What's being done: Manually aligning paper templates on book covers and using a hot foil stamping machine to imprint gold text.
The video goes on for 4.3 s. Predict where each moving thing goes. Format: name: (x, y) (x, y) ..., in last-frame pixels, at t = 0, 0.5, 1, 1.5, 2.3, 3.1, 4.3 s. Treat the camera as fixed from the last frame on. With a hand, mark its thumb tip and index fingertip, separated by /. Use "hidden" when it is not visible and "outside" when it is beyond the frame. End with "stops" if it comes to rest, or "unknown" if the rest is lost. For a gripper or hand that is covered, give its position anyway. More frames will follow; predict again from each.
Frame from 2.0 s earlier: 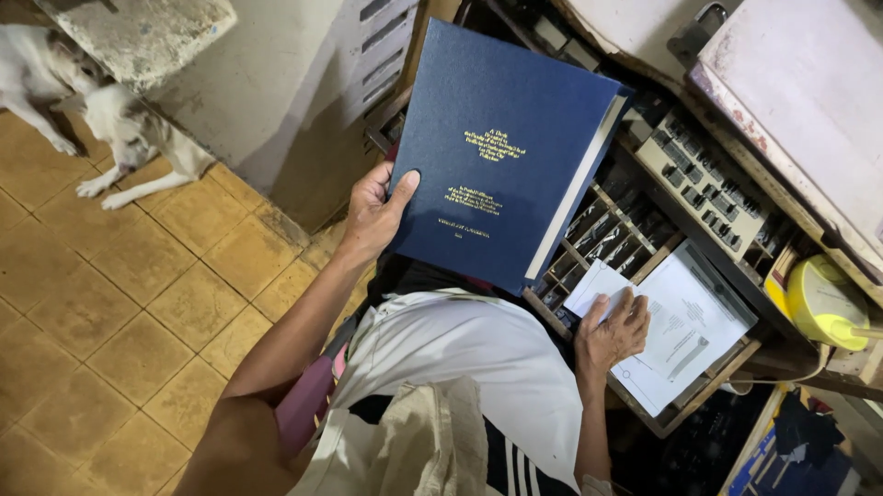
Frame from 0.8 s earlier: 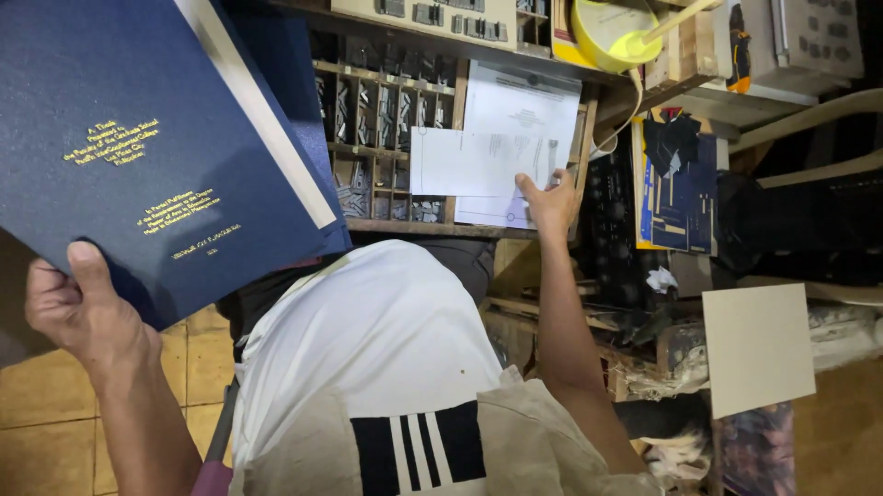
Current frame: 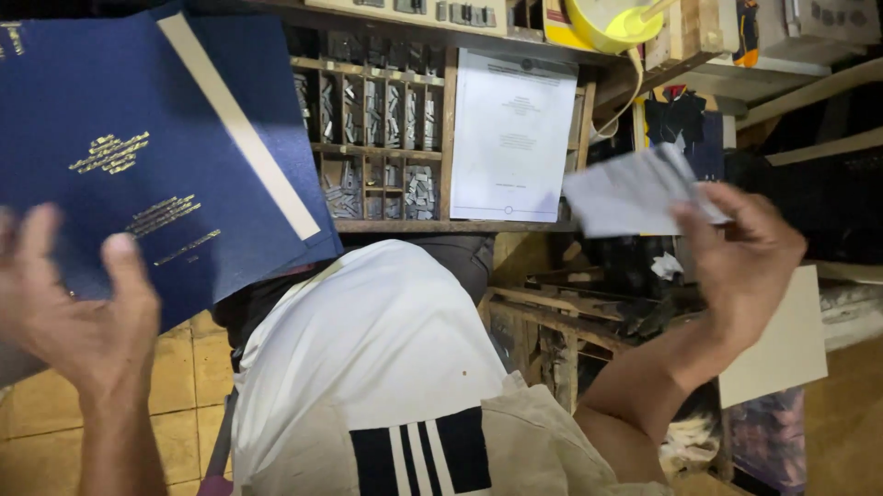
navy thesis cover with several blocks of gold text: (145, 165) (146, 162) (146, 162) (146, 162) (146, 162) (166, 160) (155, 151)
white printed paper template: (637, 193) (362, 285) (251, 228) hidden hidden (439, 194) (442, 198)
left hand: (119, 240)/(61, 213) (332, 299)/(356, 253) (272, 242)/(209, 314) (303, 280)/(334, 166) (313, 215)/(286, 241) (99, 266)/(14, 267) (64, 313)/(55, 267)
right hand: (678, 203)/(695, 184) (433, 356)/(416, 339) (570, 352)/(577, 387) (456, 209)/(466, 172) (462, 176)/(470, 165) (527, 170)/(544, 154) (534, 159)/(547, 152)

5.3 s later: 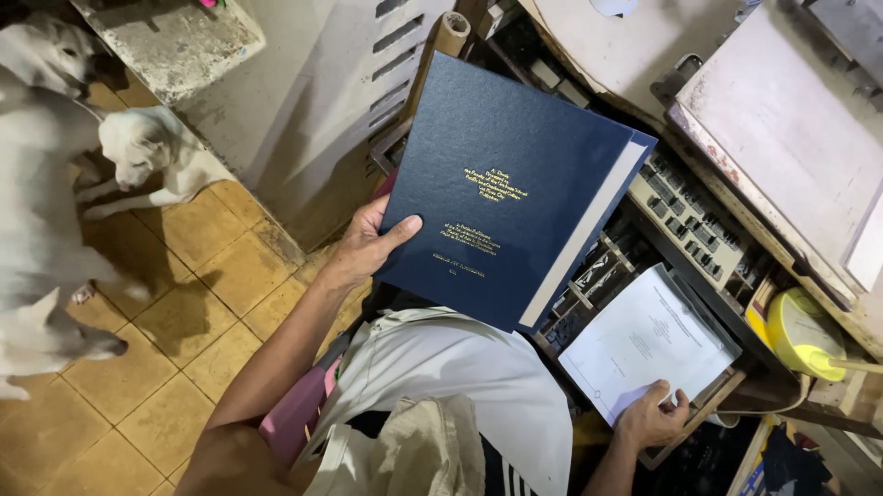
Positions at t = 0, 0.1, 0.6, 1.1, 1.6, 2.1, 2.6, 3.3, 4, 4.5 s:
navy thesis cover with several blocks of gold text: (504, 190) (503, 191) (506, 191) (504, 189) (499, 188) (479, 117) (638, 163) (713, 58) (712, 51) (747, 44)
left hand: (417, 220)/(428, 197) (418, 220)/(428, 198) (420, 222)/(431, 200) (420, 220)/(431, 198) (416, 216)/(418, 195) (393, 164)/(415, 140) (483, 164)/(550, 159) outside (569, 25)/outside (690, 146)/(725, 135)
right hand: (666, 383)/(677, 391) (666, 382)/(678, 390) (688, 380)/(704, 391) (638, 362)/(662, 363) (655, 364)/(662, 362) (601, 261)/(628, 212) (862, 319)/(838, 269) (784, 253)/(781, 232) (810, 218)/(823, 211) (834, 215)/(832, 252)

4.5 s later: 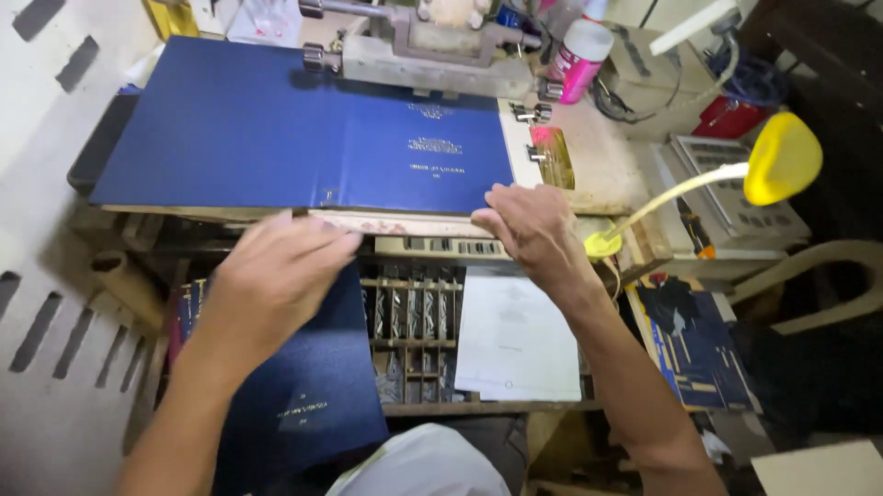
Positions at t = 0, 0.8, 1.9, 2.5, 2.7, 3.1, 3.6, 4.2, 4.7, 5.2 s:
navy thesis cover with several blocks of gold text: (328, 138) (344, 137) (352, 123) (328, 118) (325, 122) stops
left hand: (333, 260)/(346, 237) (346, 213)/(382, 193) (343, 199)/(392, 182) (418, 244)/(400, 175) (392, 185)/(400, 168) (393, 186)/(397, 172) (394, 187)/(401, 173) (389, 185)/(400, 176) stops
right hand: (474, 211)/(500, 229) (507, 171)/(514, 182) (528, 98)/(521, 84) (511, 80)/(505, 67) (522, 78)/(517, 72) (547, 109)/(543, 106) (557, 182)/(543, 166) (536, 198)/(542, 174) stops

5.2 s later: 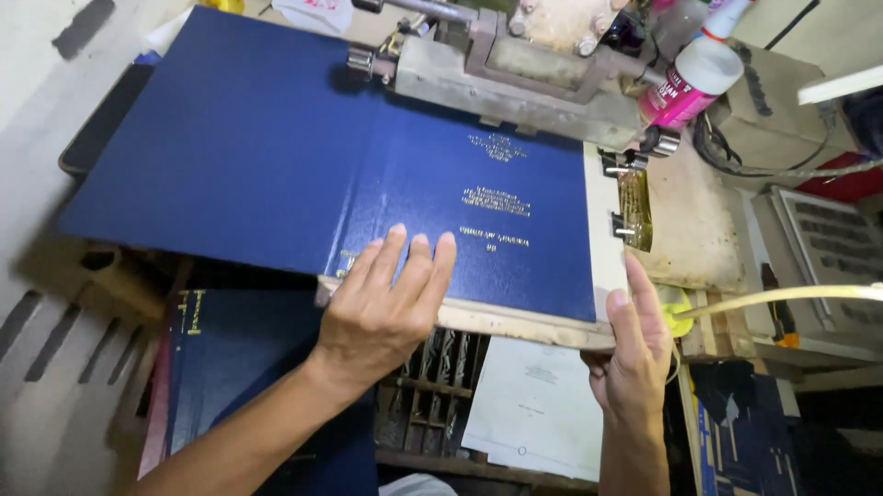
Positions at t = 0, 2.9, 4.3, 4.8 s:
navy thesis cover with several blocks of gold text: (362, 172) (366, 167) (337, 218) (276, 373)
left hand: (427, 252)/(447, 239) (435, 260)/(448, 240) (237, 288)/(286, 234) (188, 479)/(226, 448)

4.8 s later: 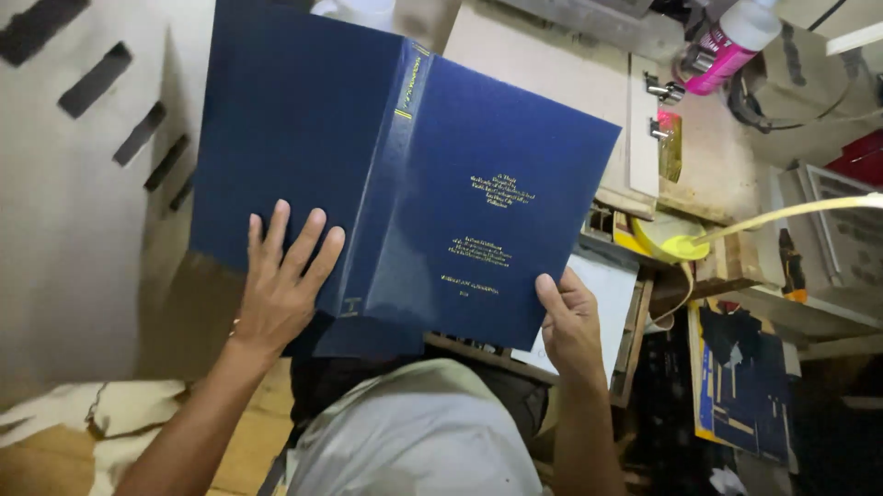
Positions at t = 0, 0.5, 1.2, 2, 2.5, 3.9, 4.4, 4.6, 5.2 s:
navy thesis cover with several blocks of gold text: (386, 179) (346, 226) (293, 235) (259, 303) (306, 345) (570, 346) (573, 311) (572, 313) (535, 347)
navy thesis cover with gold author line only: (366, 338) (366, 338) (366, 338) (366, 338) (366, 338) (356, 252) (319, 253) (323, 244) (342, 212)
left hand: (309, 257)/(345, 229) (311, 297)/(319, 267) (260, 286)/(286, 264) (154, 355)/(136, 313) (235, 291)/(237, 313) (299, 280)/(263, 258) (237, 308)/(239, 316) (232, 301)/(233, 315) (242, 284)/(250, 287)
right hand: (549, 268)/(529, 248) (542, 301)/(530, 275) (514, 302)/(501, 271) (429, 318)/(413, 277) (418, 343)/(413, 315) (623, 386)/(610, 369) (607, 341)/(624, 346) (601, 338)/(620, 341) (445, 289)/(437, 270)

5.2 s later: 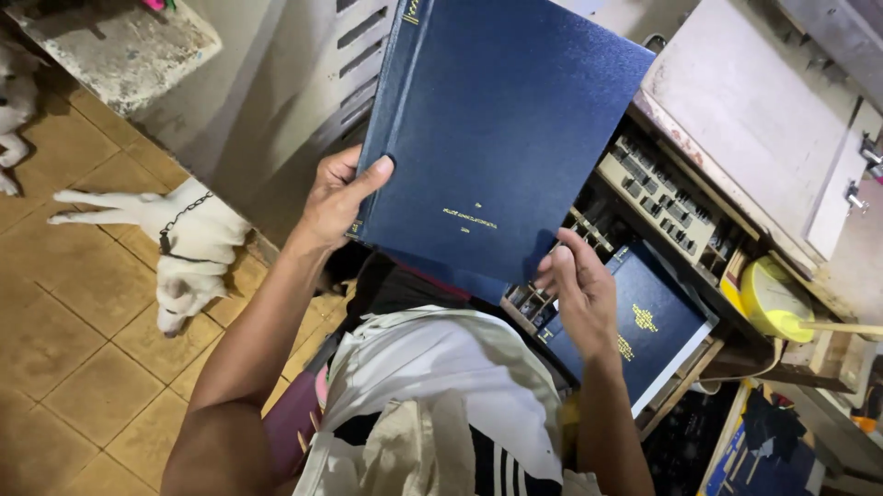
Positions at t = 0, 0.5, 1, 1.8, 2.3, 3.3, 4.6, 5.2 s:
navy thesis cover with gold author line only: (494, 138) (554, 104) (646, 130) (712, 180) (724, 199) (676, 215) (706, 46) (731, 12)
left hand: (385, 163)/(388, 169) (439, 121)/(431, 149) (520, 130)/(508, 152) (607, 157)/(591, 173) (622, 171)/(606, 187) (590, 185)/(581, 199) (553, 47)/(643, 28) (710, 84)/(741, 91)
right hand: (563, 252)/(558, 232) (599, 212)/(588, 200) (676, 246)/(662, 235) (726, 299)/(710, 293) (731, 320)/(719, 309) (706, 322)/(692, 312) (750, 244)/(785, 218) (798, 199)/(817, 185)

